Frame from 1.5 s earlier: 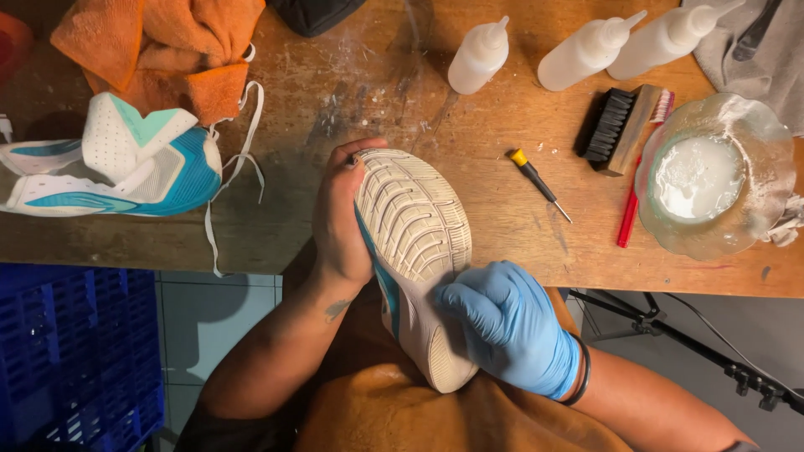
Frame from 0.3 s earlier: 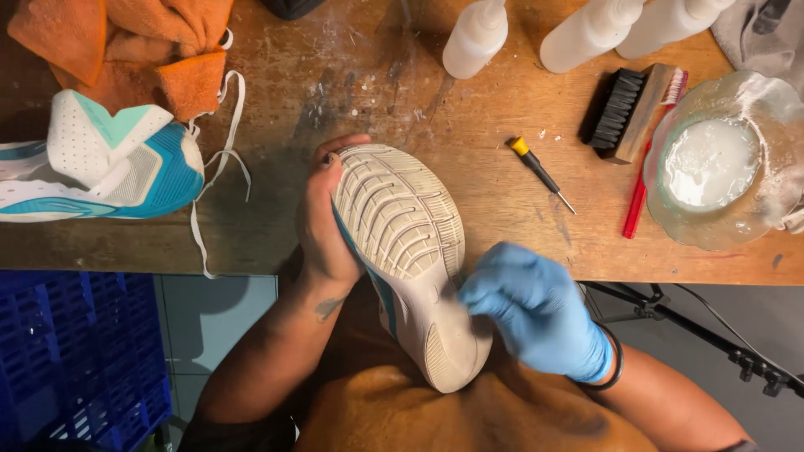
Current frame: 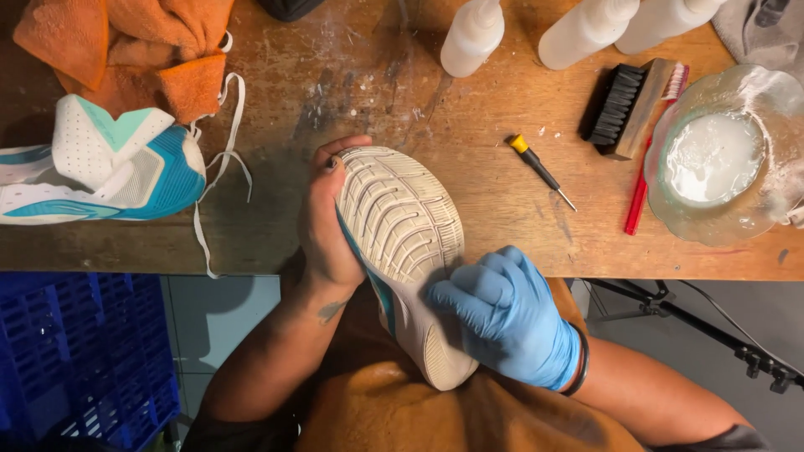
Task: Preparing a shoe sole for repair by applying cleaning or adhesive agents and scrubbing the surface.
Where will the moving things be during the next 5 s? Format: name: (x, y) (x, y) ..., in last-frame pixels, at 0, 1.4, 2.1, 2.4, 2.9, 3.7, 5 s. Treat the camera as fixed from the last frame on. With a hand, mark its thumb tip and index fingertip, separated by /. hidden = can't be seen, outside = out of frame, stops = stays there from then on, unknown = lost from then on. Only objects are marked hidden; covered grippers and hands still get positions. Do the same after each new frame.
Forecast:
white and teal sneaker with beige sole: (407, 261) (411, 263) (413, 263) (415, 269) (412, 290) (492, 303) (465, 357)
small white cotton wad: hidden hidden hidden hidden (551, 170) (764, 123) (446, 160)
left hand: (334, 173)/(368, 146) (337, 173)/(370, 147) (339, 171)/(374, 141) (338, 174)/(373, 139) (309, 204)/(354, 151) (403, 364)/(372, 319) (295, 230)/(157, 144)
right hand: (445, 307)/(432, 290) (455, 303)/(438, 285) (459, 293)/(445, 274) (468, 269)/(453, 252) (545, 170)/(563, 183) (738, 131)/(729, 133) (456, 159)/(453, 165)

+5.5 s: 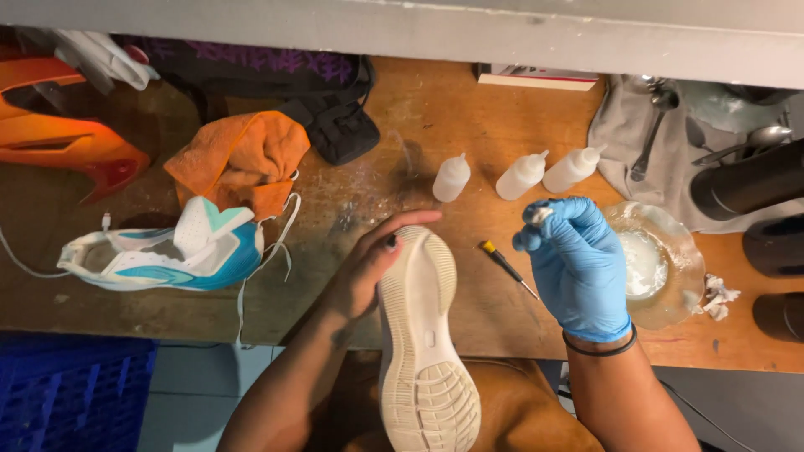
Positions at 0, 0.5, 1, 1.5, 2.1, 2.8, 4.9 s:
white and teal sneaker with beige sole: (425, 345) (435, 307) (418, 295) (422, 287) (430, 284) (432, 262) (482, 257)
small white cotton wad: (540, 216) (544, 234) (506, 233) (498, 198) hidden hidden hidden
left hand: (394, 238)/(439, 208) (435, 218)/(468, 230) (403, 198)/(448, 216) (406, 188)/(449, 204) (415, 190)/(446, 204) (417, 182)/(449, 202) (477, 210)/(498, 188)
right hand: (534, 215)/(542, 216) (549, 234)/(550, 216) (504, 237)/(503, 222) (496, 203)/(494, 195) (478, 163)/(472, 152) (479, 161)/(479, 151) (506, 204)/(510, 200)

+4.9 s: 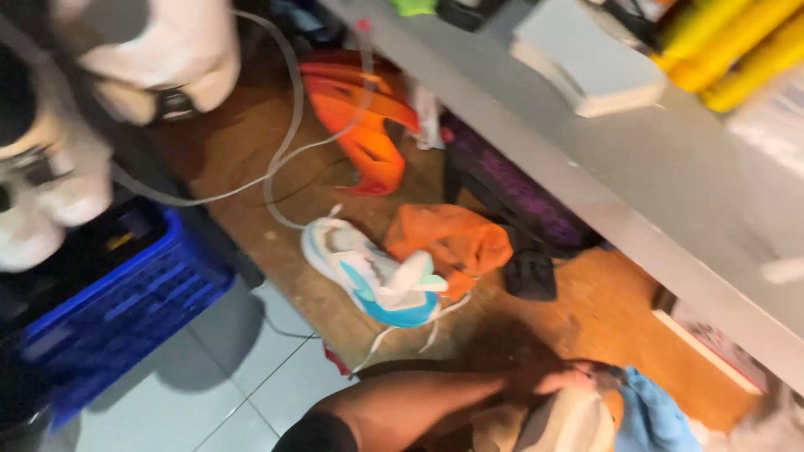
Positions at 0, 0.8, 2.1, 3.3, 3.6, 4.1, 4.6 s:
white and teal sneaker with beige sole: (568, 424) (502, 397) (553, 434) outside outside outside outside
translucent plastic squeeze bottle: hidden (575, 339) (598, 327) stops
left hand: (590, 381)/(614, 375) (525, 313)/(546, 300) (588, 337)/(580, 360) (615, 377)/(623, 421) (615, 371)/(621, 416) (616, 374)/(623, 418) (627, 375)/(633, 417)
right hand: (627, 397)/(637, 397) (588, 330)/(589, 314) (666, 371)/(671, 361) (622, 442)/(612, 421) outside/(595, 440) outside/(609, 433) (636, 450)/(622, 429)

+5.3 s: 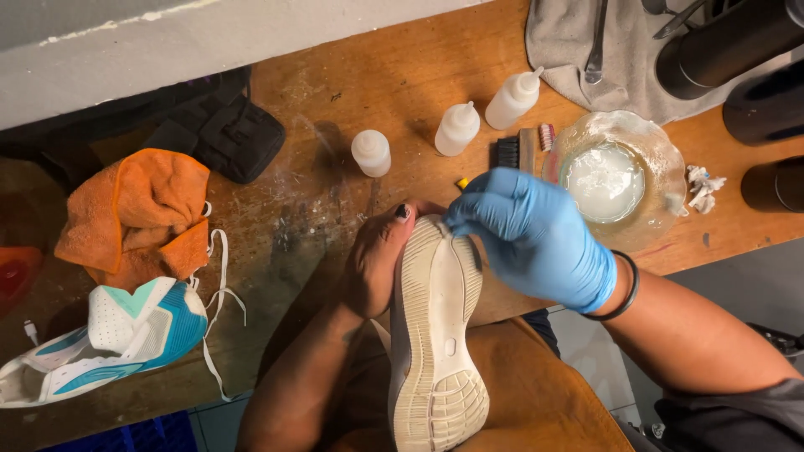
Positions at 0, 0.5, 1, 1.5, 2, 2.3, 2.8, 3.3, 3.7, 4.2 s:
small white cotton wad: (446, 231) (451, 234) (464, 276) (460, 283) hidden hidden hidden hidden hidden hidden
left hand: (402, 211)/(449, 219) (408, 216)/(447, 224) (419, 254)/(450, 245) (414, 247)/(443, 242) (408, 225)/(432, 228) (402, 222)/(425, 224) (391, 219)/(413, 222) (378, 219)/(404, 222) (386, 220)/(410, 225) (379, 219)/(406, 224)
right hand: (468, 205)/(456, 212) (503, 215)/(456, 219) (517, 250)/(470, 260) (511, 258)/(467, 262) (482, 275)/(451, 271) (474, 265)/(445, 260) (468, 300)/(437, 292) (461, 291)/(435, 286) (455, 274)/(435, 266) (451, 288)/(434, 277)

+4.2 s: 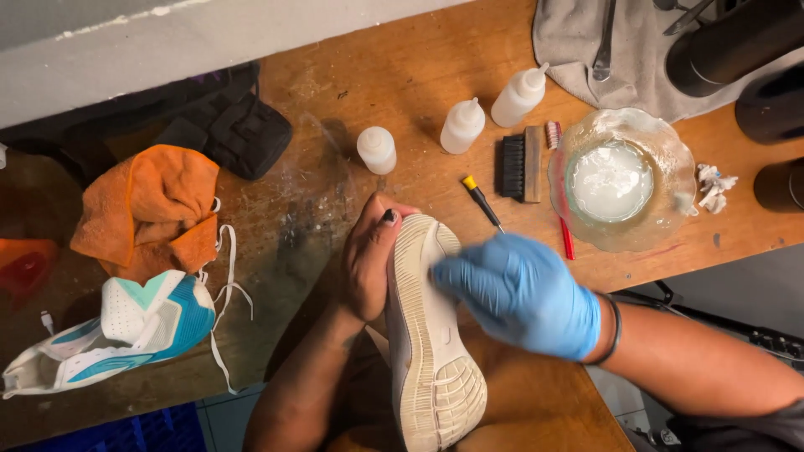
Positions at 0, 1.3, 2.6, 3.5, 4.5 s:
white and teal sneaker with beige sole: (432, 333) (433, 331) (417, 331) (418, 322) (421, 320)
small white cotton wad: hidden (440, 320) (431, 394) hidden hidden
left hand: (384, 214)/(411, 221) (399, 212)/(446, 222) (373, 225)/(406, 231) (379, 230)/(372, 238) (373, 231)/(365, 245)
right hand: (454, 284)/(437, 272) (462, 313)/(438, 311) (450, 386)/(427, 386) (426, 417)/(408, 413) (445, 419)/(437, 414)

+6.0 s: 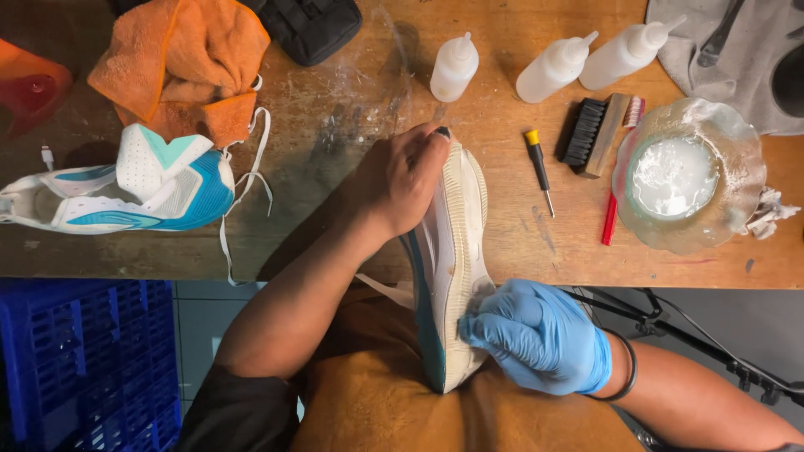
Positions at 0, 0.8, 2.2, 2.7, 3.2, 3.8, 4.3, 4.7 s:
white and teal sneaker with beige sole: (451, 261) (473, 261) (482, 264) (482, 266) (485, 274) (485, 279) (491, 282) (492, 290)
left hand: (444, 149)/(429, 169) (473, 142)/(457, 166) (480, 145)/(511, 148) (476, 143)/(509, 146) (477, 146)/(514, 146) (470, 149)/(515, 141) (476, 163)/(525, 146) (498, 178)/(527, 148)
right hand: (490, 340)/(459, 327) (489, 337)/(468, 315) (502, 308)/(481, 292) (500, 302)/(477, 288) (497, 280)/(475, 264) (521, 253)/(512, 241) (527, 203)/(513, 214) (512, 250)/(485, 249)

